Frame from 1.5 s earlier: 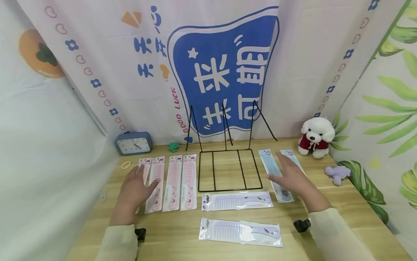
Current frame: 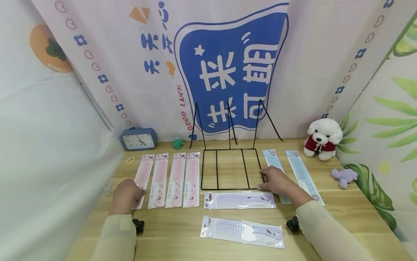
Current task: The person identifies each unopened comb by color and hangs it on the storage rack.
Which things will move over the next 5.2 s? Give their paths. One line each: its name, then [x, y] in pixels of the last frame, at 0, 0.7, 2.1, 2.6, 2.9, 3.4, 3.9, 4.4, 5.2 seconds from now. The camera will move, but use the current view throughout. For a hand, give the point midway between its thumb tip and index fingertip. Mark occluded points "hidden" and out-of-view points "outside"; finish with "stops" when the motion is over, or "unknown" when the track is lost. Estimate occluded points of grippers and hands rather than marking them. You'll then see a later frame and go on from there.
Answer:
pink packaged comb: [142, 180] [138, 178] [207, 168] [214, 164] [215, 164] [215, 163] [215, 149] [220, 133] [226, 129]
left hand: [135, 193] [123, 187] [182, 178] [191, 173] [190, 173] [191, 173] [195, 160] [202, 145] [213, 143]

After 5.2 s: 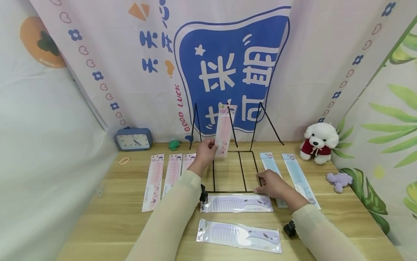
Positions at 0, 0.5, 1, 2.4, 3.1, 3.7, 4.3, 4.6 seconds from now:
pink packaged comb: [154, 182] [154, 182] [154, 182] [150, 180] [149, 177] [143, 155] [199, 168] [214, 166]
left hand: [211, 145] [214, 145] [211, 145] [143, 186] [136, 183] [137, 160] [182, 172] [195, 171]

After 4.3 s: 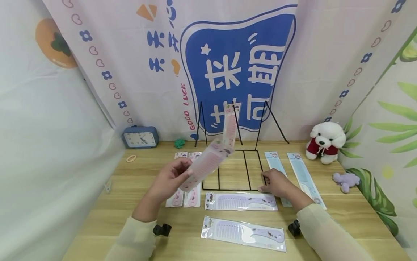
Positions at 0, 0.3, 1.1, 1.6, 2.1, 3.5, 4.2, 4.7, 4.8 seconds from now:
pink packaged comb: [205, 165] [219, 163] [221, 163] [221, 161] [221, 144] [231, 130] stops
pink packaged comb: [175, 194] [175, 194] [175, 194] [175, 194] [175, 194] [175, 194] [175, 194] [180, 177] [180, 177]
left hand: [187, 169] [200, 168] [203, 166] [203, 165] [208, 148] [219, 139] [208, 146] [172, 167] [171, 170]

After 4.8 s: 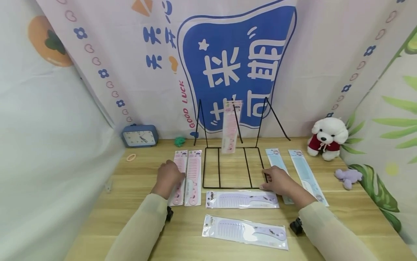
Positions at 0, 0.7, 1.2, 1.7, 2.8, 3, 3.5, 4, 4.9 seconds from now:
pink packaged comb: [178, 178] [165, 175] [165, 169] [194, 171] [220, 165] [221, 161] [225, 142] [228, 136] [232, 130]
left hand: [170, 169] [154, 170] [158, 166] [183, 171] [209, 164] [209, 161] [213, 145] [216, 138] [220, 137]

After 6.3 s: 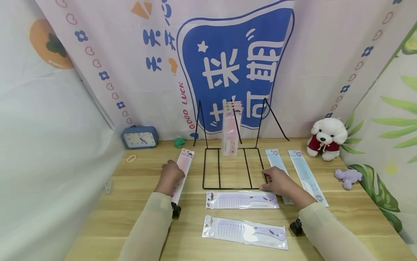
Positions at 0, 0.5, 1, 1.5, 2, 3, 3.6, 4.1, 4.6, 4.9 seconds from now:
pink packaged comb: [182, 173] [172, 165] [170, 158] [213, 168] [221, 166] [221, 159] [226, 142] [230, 136] stops
left hand: [170, 170] [164, 158] [161, 159] [199, 168] [210, 165] [211, 158] [216, 142] [219, 141] [217, 144] [222, 164]

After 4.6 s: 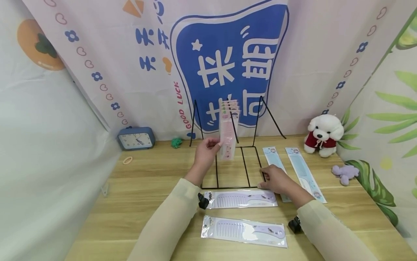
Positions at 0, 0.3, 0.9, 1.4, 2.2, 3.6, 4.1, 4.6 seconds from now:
purple packaged comb: [244, 231] [244, 231] [239, 232] [208, 226] [182, 194] [170, 168] [166, 167] [175, 166]
left hand: [214, 143] [219, 163] [226, 233] [193, 220] [162, 176] [160, 164] [157, 167] [164, 166]

